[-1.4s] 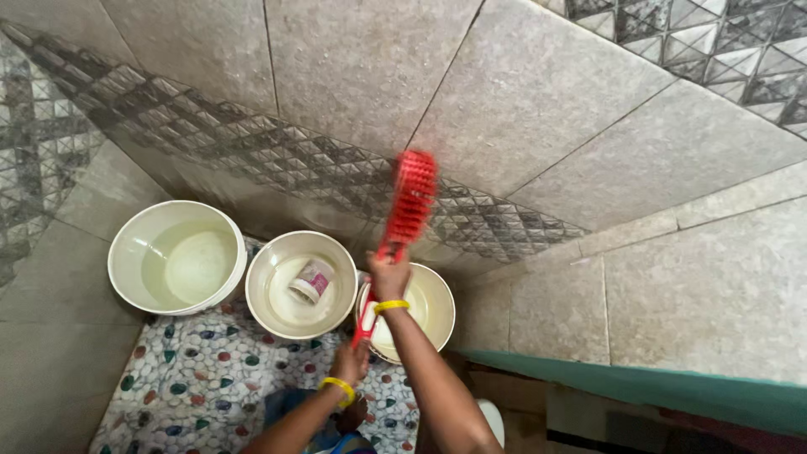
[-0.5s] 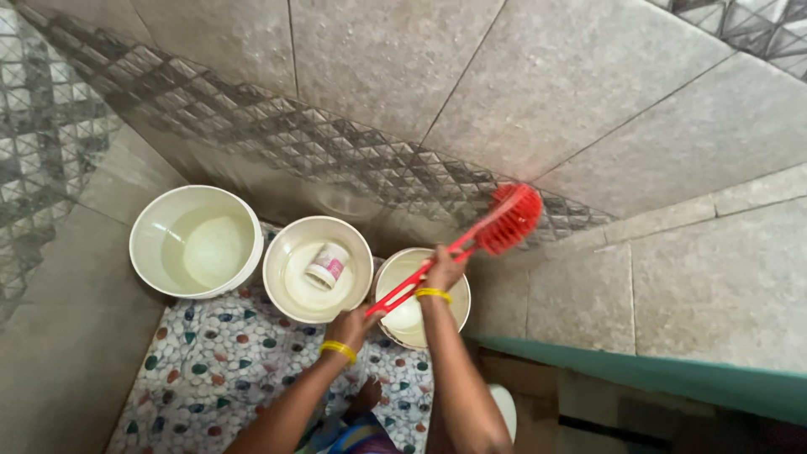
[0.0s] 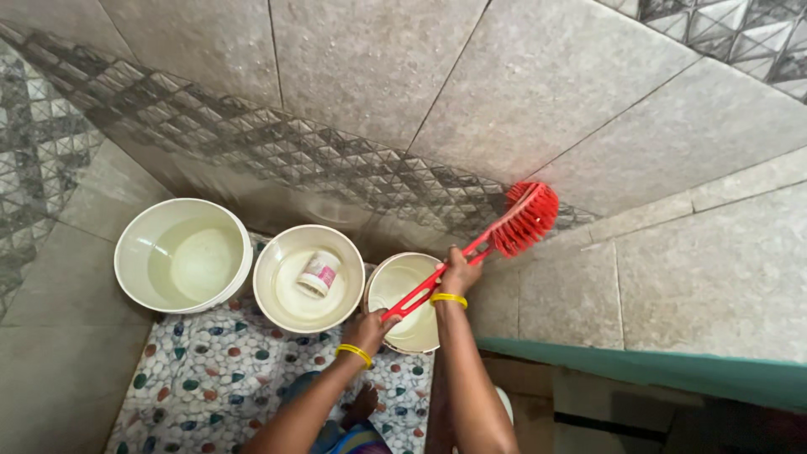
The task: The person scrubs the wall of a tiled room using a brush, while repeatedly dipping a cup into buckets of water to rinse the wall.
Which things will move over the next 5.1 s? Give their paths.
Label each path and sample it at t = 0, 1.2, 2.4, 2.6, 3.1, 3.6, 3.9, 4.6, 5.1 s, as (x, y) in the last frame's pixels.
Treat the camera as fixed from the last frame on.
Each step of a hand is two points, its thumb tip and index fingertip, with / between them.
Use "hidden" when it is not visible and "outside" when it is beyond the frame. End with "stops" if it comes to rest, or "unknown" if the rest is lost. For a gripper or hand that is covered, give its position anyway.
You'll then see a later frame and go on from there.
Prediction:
red long-handled scrub brush: (472, 251) (507, 242) (494, 200) (488, 201) (520, 164) (435, 161) (557, 190) (388, 168) (519, 195)
left hand: (398, 318)/(386, 322) (421, 307)/(410, 311) (427, 283)/(423, 299) (384, 280)/(398, 288) (440, 264)/(442, 291) (412, 267)/(420, 300) (455, 267)/(453, 293) (389, 277)/(405, 301) (410, 264)/(403, 276)
right hand: (450, 247)/(455, 252) (477, 241)/(489, 245) (470, 205)/(482, 206) (468, 190)/(480, 198) (500, 160)/(530, 146) (436, 162)/(464, 149) (542, 183)/(558, 182) (375, 182)/(410, 143) (509, 187)/(530, 190)

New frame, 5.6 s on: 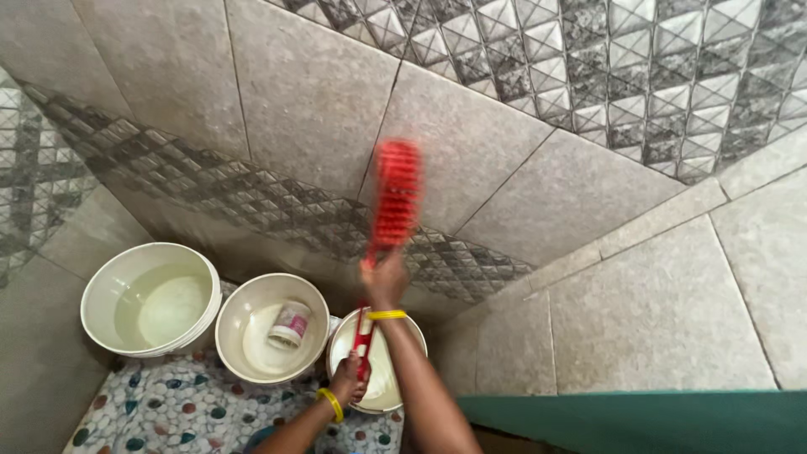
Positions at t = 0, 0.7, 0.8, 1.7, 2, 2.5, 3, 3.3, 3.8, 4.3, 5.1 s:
red long-handled scrub brush: (382, 256) (339, 266) (376, 271) (443, 292) (352, 264) (390, 282) (418, 297) (353, 294) (390, 293) (469, 298) (507, 287)
left hand: (353, 344)/(365, 374) (347, 357)/(357, 395) (352, 351)/(365, 386) (375, 363)/(369, 395) (329, 355)/(342, 385) (323, 348)/(319, 381) (345, 354)/(335, 384) (315, 379)/(321, 415) (321, 356)/(317, 386) (387, 337)/(374, 355) (406, 345)/(394, 374)
right hand: (367, 262)/(393, 249) (329, 272)/(350, 243) (364, 272)/(391, 249) (424, 288)/(452, 281) (342, 268)/(372, 249) (380, 276)/(394, 283) (410, 291)/(441, 290) (340, 297)/(366, 287) (386, 285)/(399, 289) (468, 286)/(490, 286) (498, 269)/(542, 270)

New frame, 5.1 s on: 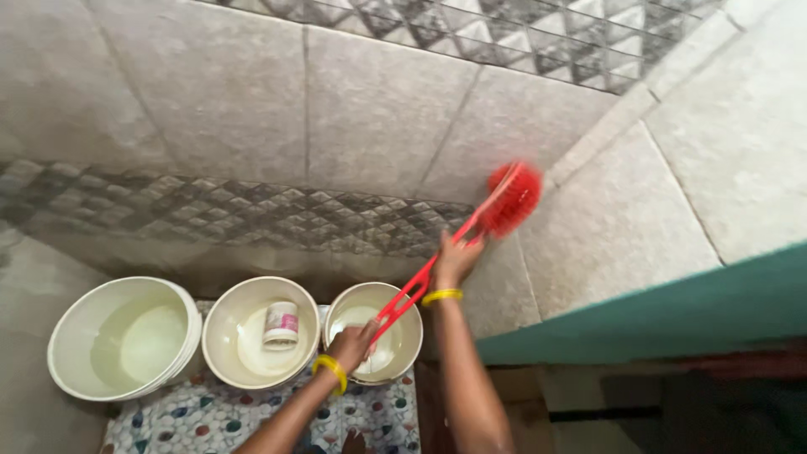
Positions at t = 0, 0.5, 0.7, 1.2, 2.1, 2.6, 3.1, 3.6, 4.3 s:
red long-handled scrub brush: (456, 243) (479, 244) (521, 209) (465, 271) (513, 213) (482, 241) (437, 264) (403, 256) (380, 254)
left hand: (375, 325)/(370, 355) (411, 313)/(404, 349) (437, 282)/(425, 319) (403, 332)/(398, 369) (421, 293)/(412, 327) (408, 322)/(409, 312) (365, 318)/(353, 342) (336, 296)/(310, 319) (303, 300)/(280, 323)
right hand: (443, 229)/(484, 219) (469, 229)/(508, 231) (509, 185)/(552, 192) (455, 255)/(489, 257) (495, 205)/(526, 197) (478, 227)/(504, 222) (426, 253)/(444, 247) (407, 238)/(433, 232) (385, 234)/(417, 229)

